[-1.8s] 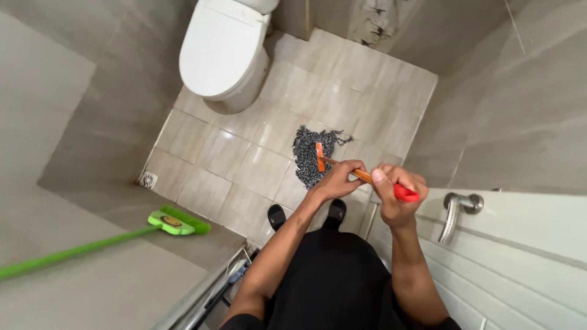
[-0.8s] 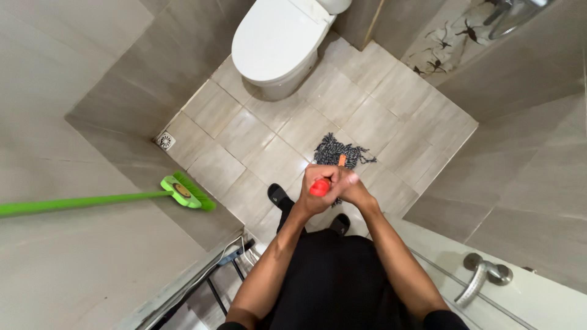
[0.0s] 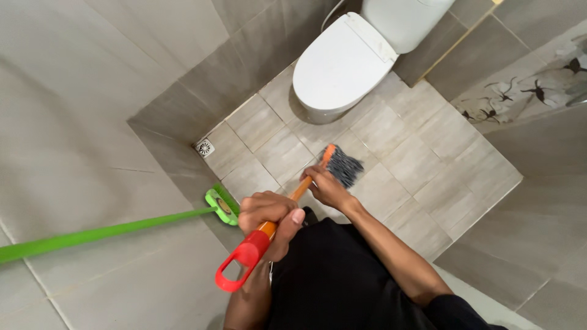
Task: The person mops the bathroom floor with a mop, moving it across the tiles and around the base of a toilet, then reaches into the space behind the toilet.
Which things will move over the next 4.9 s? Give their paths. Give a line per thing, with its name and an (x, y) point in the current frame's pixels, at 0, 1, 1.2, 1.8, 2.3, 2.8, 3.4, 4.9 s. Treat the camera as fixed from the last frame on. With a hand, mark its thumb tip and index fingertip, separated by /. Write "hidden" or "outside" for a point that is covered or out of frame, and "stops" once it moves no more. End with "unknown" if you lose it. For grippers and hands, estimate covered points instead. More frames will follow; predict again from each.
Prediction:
string mop with orange handle and red tip: (304, 186) (282, 3) outside outside outside outside outside outside
left hand: (301, 208)/(287, 227) outside outside outside outside outside outside outside
right hand: (310, 185)/(303, 178) (280, 41)/(275, 32) (282, 17)/(274, 10) outside outside outside outside outside

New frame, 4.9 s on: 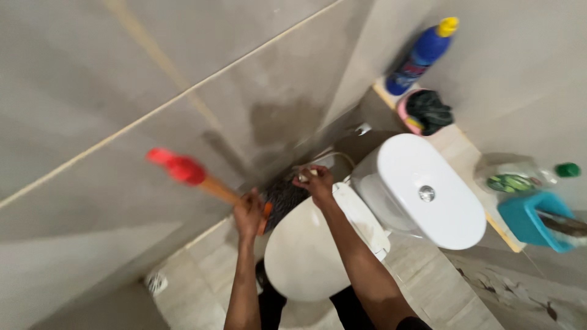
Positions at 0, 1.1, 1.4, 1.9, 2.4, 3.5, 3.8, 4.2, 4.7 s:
string mop with orange handle and red tip: (238, 201) (236, 213) (219, 222) (187, 251) (186, 255) (198, 249) stops
cream bidet sprayer with hose: (309, 174) (263, 202) (268, 203) (293, 187) (300, 184) (299, 184) (298, 185) (306, 182) (309, 178)
left hand: (255, 189)/(259, 205) (252, 205)/(256, 203) (235, 209)/(246, 207) (204, 227)/(218, 236) (205, 229)/(221, 238) (210, 226)/(225, 230) stops
right hand: (303, 169)/(310, 167) (264, 216)/(258, 194) (272, 209)/(266, 199) (299, 189)/(299, 183) (309, 186)/(308, 179) (307, 183)/(305, 179) (307, 185)/(305, 179) (315, 181)/(312, 174) (318, 179)/(312, 171)

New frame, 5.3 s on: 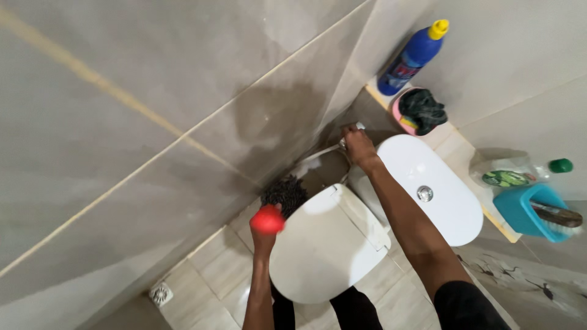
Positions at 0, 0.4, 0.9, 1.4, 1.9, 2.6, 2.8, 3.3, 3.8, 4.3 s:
string mop with orange handle and red tip: (270, 215) (310, 163) (317, 151) (324, 159) (318, 161) (317, 164) (311, 163) (289, 176) (208, 290) outside
cream bidet sprayer with hose: (346, 141) (349, 134) (351, 127) (354, 121) (355, 121) (355, 121) (354, 123) (353, 127) (352, 132) (352, 132)
left hand: (279, 213)/(278, 216) (309, 172)/(307, 173) (314, 161)/(311, 165) (315, 169)/(310, 177) (310, 170)/(304, 177) (305, 173)/(304, 176) (298, 173)/(299, 172) (286, 185)/(285, 182) (211, 279)/(214, 284) outside
right hand: (346, 150)/(340, 138) (363, 125)/(358, 118) (350, 124)/(354, 121) (351, 125)/(352, 116) (352, 121)/(356, 115) (351, 124)/(358, 116) (351, 119)/(355, 120) (286, 189)/(289, 157) (245, 293)/(231, 259) outside

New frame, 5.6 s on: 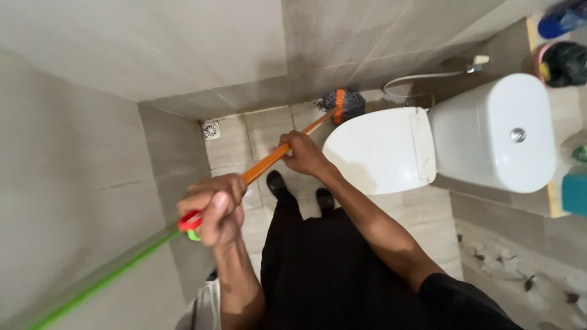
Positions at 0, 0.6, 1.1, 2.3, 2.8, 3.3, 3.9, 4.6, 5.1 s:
string mop with orange handle and red tip: (283, 149) (254, 137) (297, 127) (269, 106) (263, 106) (326, 105) (240, 111) (227, 129) (291, 119)
left hand: (220, 197)/(216, 216) (263, 141)/(243, 165) (261, 150)/(243, 165) (297, 109)/(296, 120) (297, 128)/(271, 151) (284, 96)/(276, 121) (222, 104)/(219, 134) (155, 119)/(166, 150) (253, 111)/(251, 137)
right hand: (275, 153)/(284, 153) (246, 139)/(251, 143) (298, 140)/(296, 135) (255, 125)/(257, 127) (261, 129)/(263, 127) (328, 108)/(325, 106) (237, 133)/(238, 133) (239, 138)/(234, 135) (295, 123)/(287, 122)

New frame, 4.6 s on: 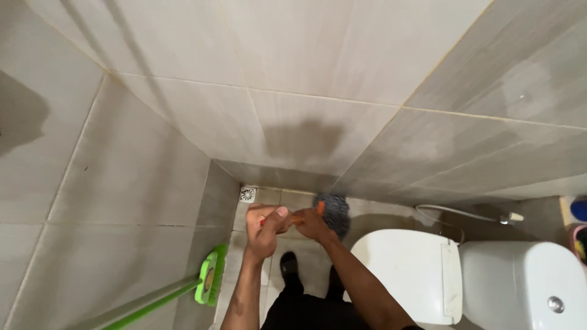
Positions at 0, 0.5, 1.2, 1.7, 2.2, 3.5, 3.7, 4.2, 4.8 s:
string mop with orange handle and red tip: (303, 218) (354, 226) (283, 220) (270, 212) (331, 223) (247, 218) (261, 227) (326, 243) (302, 245)
left hand: (282, 208)/(274, 230) (344, 219)/(333, 238) (312, 239)/(302, 257) (304, 230)/(294, 246) (313, 219)/(304, 238) (275, 237)/(267, 254) (266, 245)/(252, 263) (310, 251)/(302, 268) (293, 264)/(284, 287)
right hand: (295, 222)/(291, 218) (346, 225)/(338, 221) (279, 232)/(280, 232) (266, 218)/(270, 220) (332, 226)/(329, 223) (240, 223)/(248, 224) (247, 228)/(259, 236) (317, 237)/(323, 239) (282, 254)/(283, 252)

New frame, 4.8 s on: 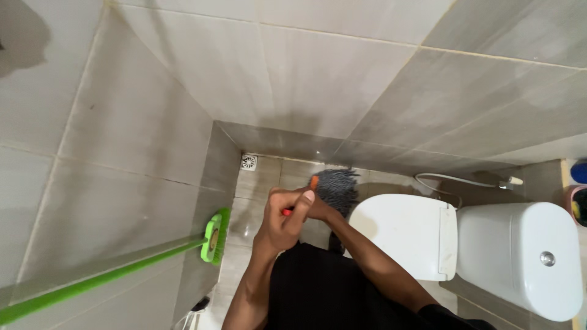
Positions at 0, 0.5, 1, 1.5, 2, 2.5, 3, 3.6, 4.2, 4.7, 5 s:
string mop with orange handle and red tip: (311, 191) (253, 205) (293, 230) (313, 253) (258, 259) (229, 259) (277, 293) (244, 321) outside outside outside
left hand: (308, 193)/(297, 217) (303, 207)/(294, 219) (315, 264)/(304, 273) (299, 284)/(299, 294) (254, 306)/(242, 323) (247, 308)/(243, 315) outside outside outside outside outside
right hand: (288, 206)/(289, 204) (250, 203)/(260, 208) (285, 224)/(282, 221) (305, 241)/(307, 238) (251, 245)/(262, 247) (225, 251)/(231, 254) (270, 269)/(276, 272) (249, 294)/(254, 295) (201, 312)/(199, 313) outside outside

